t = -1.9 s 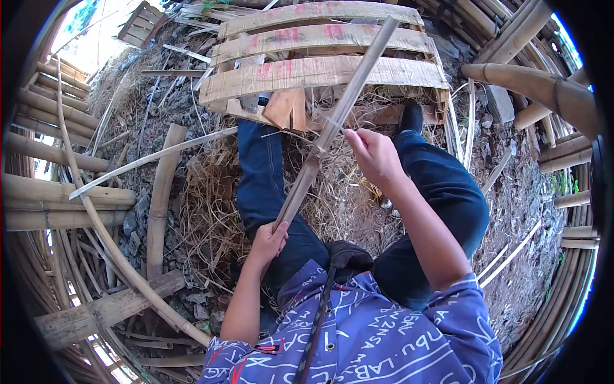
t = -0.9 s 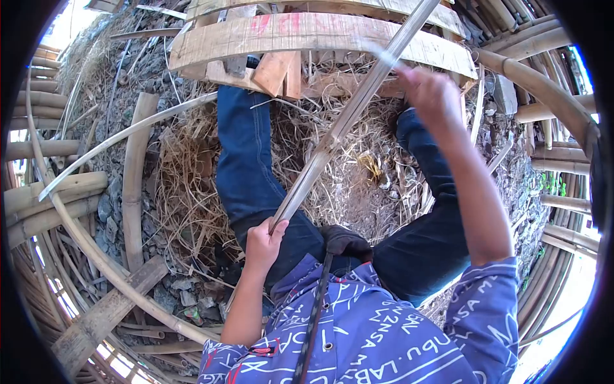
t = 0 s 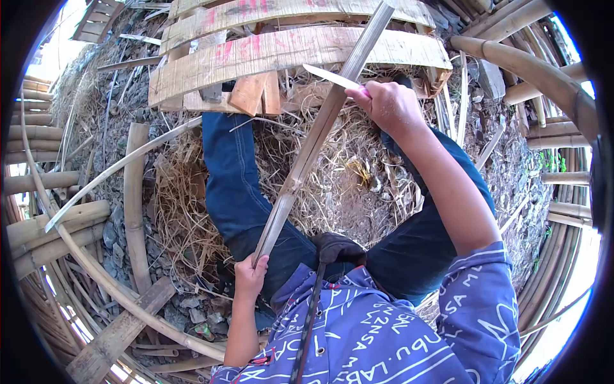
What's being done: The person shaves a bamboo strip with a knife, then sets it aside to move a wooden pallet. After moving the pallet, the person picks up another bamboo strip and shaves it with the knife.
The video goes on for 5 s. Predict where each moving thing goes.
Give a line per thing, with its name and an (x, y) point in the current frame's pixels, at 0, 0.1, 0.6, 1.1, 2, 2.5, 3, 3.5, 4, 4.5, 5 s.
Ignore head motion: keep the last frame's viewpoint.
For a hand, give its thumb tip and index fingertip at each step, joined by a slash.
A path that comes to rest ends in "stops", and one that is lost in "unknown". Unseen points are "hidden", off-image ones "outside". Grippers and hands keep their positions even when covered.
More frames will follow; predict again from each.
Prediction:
knife with pink handle: (341, 82) (339, 80) (375, 47) (364, 50) (366, 41) (385, 16) (375, 35) (379, 42) (389, 35) (424, 30) (371, 52)
wide split bamboo strip: (313, 144) (314, 143) (320, 137) (319, 137) (321, 141) (320, 144) (332, 139) (329, 138) (325, 132) (300, 121) (304, 133)
right hand: (347, 91)/(368, 96) (347, 89)/(367, 94) (383, 53)/(404, 74) (374, 56)/(395, 69) (377, 47)/(400, 58) (390, 20)/(412, 39) (385, 38)/(408, 48) (389, 46)/(411, 59) (404, 37)/(418, 51) (432, 36)/(444, 63) (381, 59)/(402, 68)

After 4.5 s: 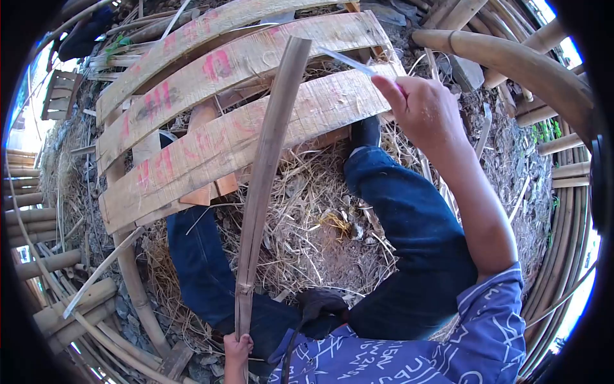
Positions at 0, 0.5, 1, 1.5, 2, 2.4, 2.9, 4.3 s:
knife with pink handle: (361, 67) (292, 129) (302, 97) (327, 51) (340, 154) (362, 104) (379, 105) (329, 171)
wide split bamboo strip: (259, 192) (266, 203) (268, 202) (270, 205) (298, 224) (298, 225) (297, 227) (300, 230)
left hand: (246, 328)/(250, 341) (246, 332)/(248, 344) (247, 329)/(246, 341) (246, 329)/(245, 342) (258, 343)/(257, 355) stops
right hand: (372, 78)/(399, 105) (304, 141)/(341, 134) (312, 111)/(345, 104) (344, 61)/(376, 66) (357, 169)/(393, 172) (373, 118)/(396, 129) (384, 119)/(406, 129) (349, 186)/(373, 186)

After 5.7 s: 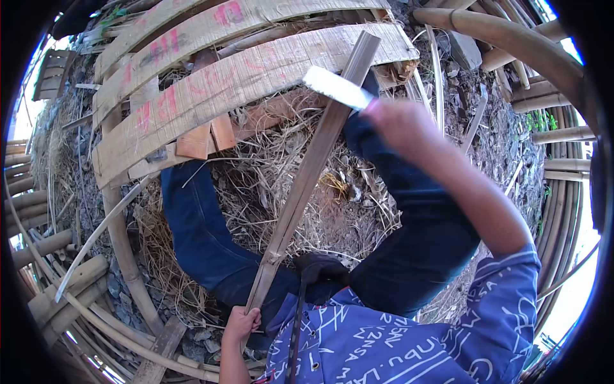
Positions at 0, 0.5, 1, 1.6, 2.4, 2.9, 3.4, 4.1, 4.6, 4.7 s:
knife with pink handle: (347, 93) (351, 74) (359, 67) (398, 67) (367, 186) (306, 229) (305, 220) (304, 130) (250, 283) (252, 280)
wide split bamboo strip: (302, 187) (300, 186) (298, 183) (289, 186) (288, 212) (279, 233) (285, 230) (265, 227) stops
left hand: (258, 306)/(256, 319) (258, 307)/(256, 319) (258, 305)/(254, 319) (257, 305)/(255, 320) (259, 308)/(268, 311) (267, 298)/(280, 296) (274, 298)/(280, 287) (269, 333)/(272, 334) (275, 314)/(273, 326) (275, 312)/(274, 325)
right hand: (362, 108)/(379, 117) (371, 87)/(387, 101) (376, 81)/(389, 95) (403, 69)/(413, 95) (377, 213)/(380, 231) (285, 266)/(288, 251) (286, 250)/(288, 245) (277, 168)/(283, 158) (268, 295)/(287, 288) (272, 289)/(292, 285)

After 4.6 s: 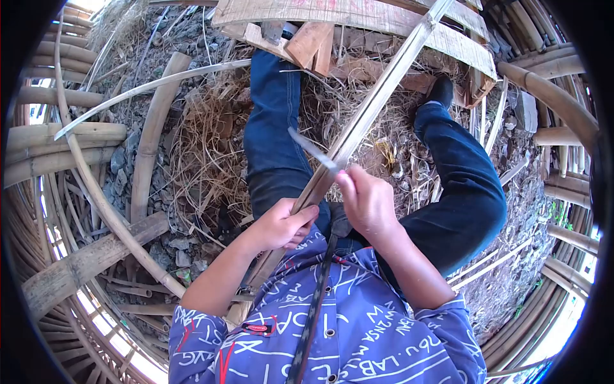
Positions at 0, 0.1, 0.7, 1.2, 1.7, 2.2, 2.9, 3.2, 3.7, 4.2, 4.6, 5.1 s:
knife with pink handle: (321, 157) (321, 158) (405, 101) (310, 172) (391, 99) (335, 126) (367, 79) (353, 77) (352, 82) (345, 98) (358, 75) (366, 71)
wide split bamboo strip: (369, 110) (369, 111) (361, 127) (358, 122) (355, 130) (352, 126) (357, 104) (347, 107) (341, 103) (346, 105) (341, 102) (340, 104)
left hand: (319, 207)/(307, 223) (321, 204)/(309, 220) (317, 221)/(307, 240) (310, 213)/(311, 231) (307, 222)/(303, 243) (301, 222)/(297, 244) (284, 225)/(281, 251) (277, 228)/(273, 253) (268, 238)/(266, 262) (267, 242)/(266, 266) (268, 237)/(268, 262) (260, 245)/(262, 270)
right hand: (336, 173)/(349, 181) (338, 173)/(354, 181) (408, 118)/(416, 129) (322, 187)/(343, 193) (395, 116)/(401, 132) (350, 146)/(362, 156) (382, 99)/(390, 111) (368, 97)/(378, 107) (364, 99)/(380, 106) (367, 103)/(383, 114) (368, 95)/(380, 105) (380, 88)/(394, 98)

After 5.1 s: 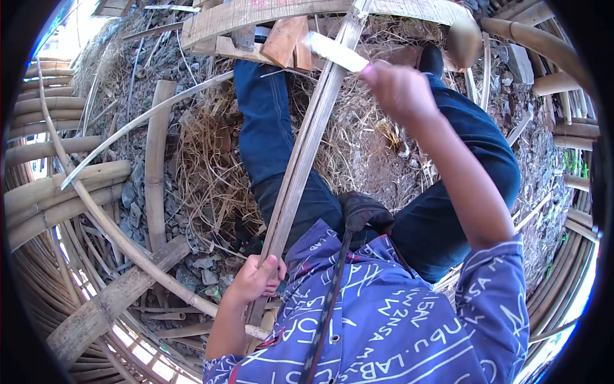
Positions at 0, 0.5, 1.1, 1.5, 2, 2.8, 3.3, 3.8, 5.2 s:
knife with pink handle: (343, 57) (341, 58) (351, 133) (366, 93) (372, 83) (347, 166) (358, 148) (411, 117) (538, 87)
wide split bamboo strip: (325, 96) (328, 94) (329, 99) (352, 98) (354, 101) (364, 98) (372, 88) (392, 47) outside
left hand: (273, 253)/(280, 276) (272, 250)/(279, 275) (297, 206)/(309, 223) (342, 182)/(352, 164) (331, 251)/(337, 246) (352, 234)/(342, 244) (359, 238)/(349, 250) (392, 233)/(384, 243) (194, 49)/(189, 43)
right hand: (361, 70)/(379, 77) (360, 71)/(376, 83) (335, 139)/(350, 151) (347, 119)/(347, 127) (355, 105)/(359, 118) (364, 181)/(383, 182) (374, 164)/(393, 167) (375, 146)/(378, 145) (529, 102)/(535, 97)

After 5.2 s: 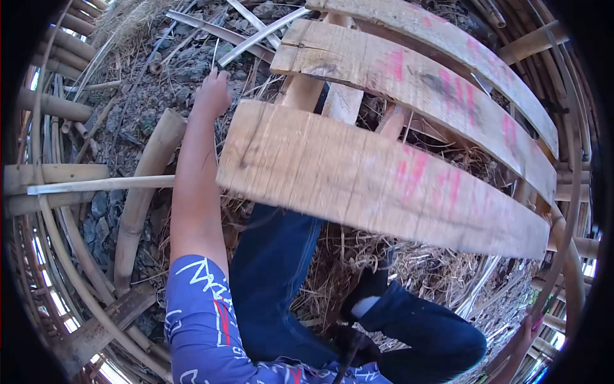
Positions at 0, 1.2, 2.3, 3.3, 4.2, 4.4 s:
knife with pink handle: (539, 312) (530, 296) (525, 297) (522, 341) (532, 327) (533, 323)
wide split bamboo strip: (572, 216) (543, 244) (529, 270) (564, 251) (537, 288) (541, 283)
narrow pale bamboo strip: (269, 32) (317, 21) (296, 18) (156, 382) (241, 353) (232, 365)
left hand: (230, 88)/(227, 74) (278, 88)/(265, 77) (232, 83)/(242, 77) (159, 325)/(145, 318) outside outside
right hand: (525, 322)/(532, 315) (521, 303)/(525, 302) (510, 307)/(516, 300) (502, 350)/(509, 339) (513, 346)/(518, 331) (516, 339)/(520, 329)

